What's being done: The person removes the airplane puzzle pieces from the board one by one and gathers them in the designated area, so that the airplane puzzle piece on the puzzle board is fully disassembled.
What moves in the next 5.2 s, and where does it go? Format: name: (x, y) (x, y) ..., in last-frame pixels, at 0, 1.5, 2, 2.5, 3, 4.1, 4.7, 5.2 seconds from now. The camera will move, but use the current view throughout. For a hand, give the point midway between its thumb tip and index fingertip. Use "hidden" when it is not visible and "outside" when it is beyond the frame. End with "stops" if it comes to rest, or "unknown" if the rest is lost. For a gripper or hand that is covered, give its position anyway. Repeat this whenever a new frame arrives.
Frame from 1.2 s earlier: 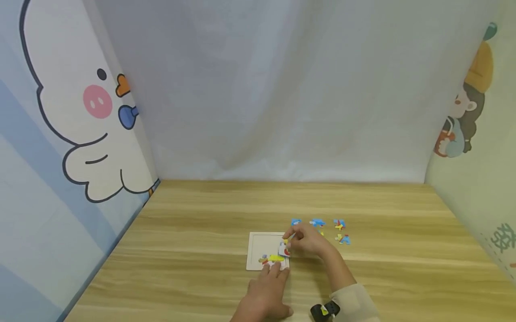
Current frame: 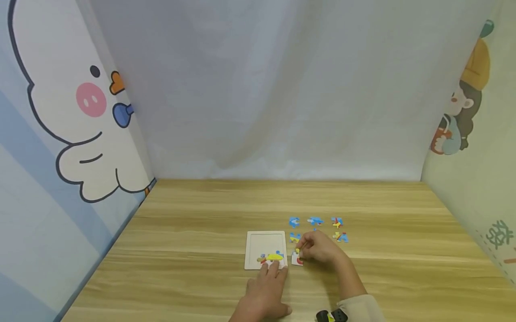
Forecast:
white, yellow and red puzzle piece: (264, 259) (264, 259) (264, 259) (263, 259) (263, 258) (265, 256) (277, 255) (291, 251)
right hand: (295, 247) (273, 234) (262, 242) (261, 249) (261, 249) (264, 245) (277, 242) (288, 240)

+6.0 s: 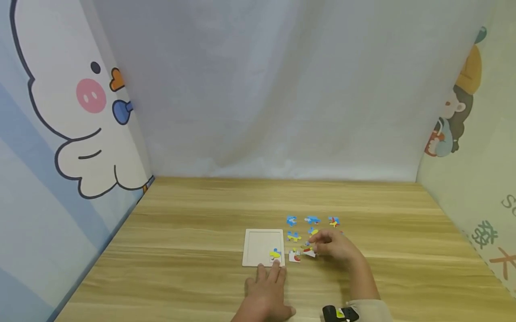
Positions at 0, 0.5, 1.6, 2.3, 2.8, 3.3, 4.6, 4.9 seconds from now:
white, yellow and red puzzle piece: (308, 251) (317, 254) (318, 256) stops
left hand: (285, 281) (284, 281) (284, 282) (265, 266) (253, 259) (250, 262) stops
right hand: (305, 241) (311, 243) (314, 242) (298, 242) (281, 245) (273, 252) stops

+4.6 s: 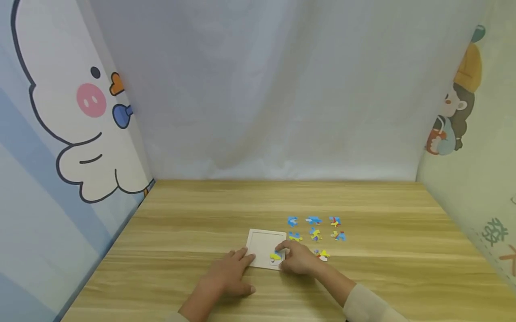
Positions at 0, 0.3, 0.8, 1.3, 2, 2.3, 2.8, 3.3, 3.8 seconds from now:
yellow, blue and white puzzle piece: (277, 258) (277, 257) (277, 254) (282, 255) (309, 256) (318, 263) (334, 262) (349, 257) (349, 254)
right hand: (273, 253) (273, 250) (275, 244) (281, 245) (307, 246) (315, 252) (329, 252) (343, 246) (341, 245)

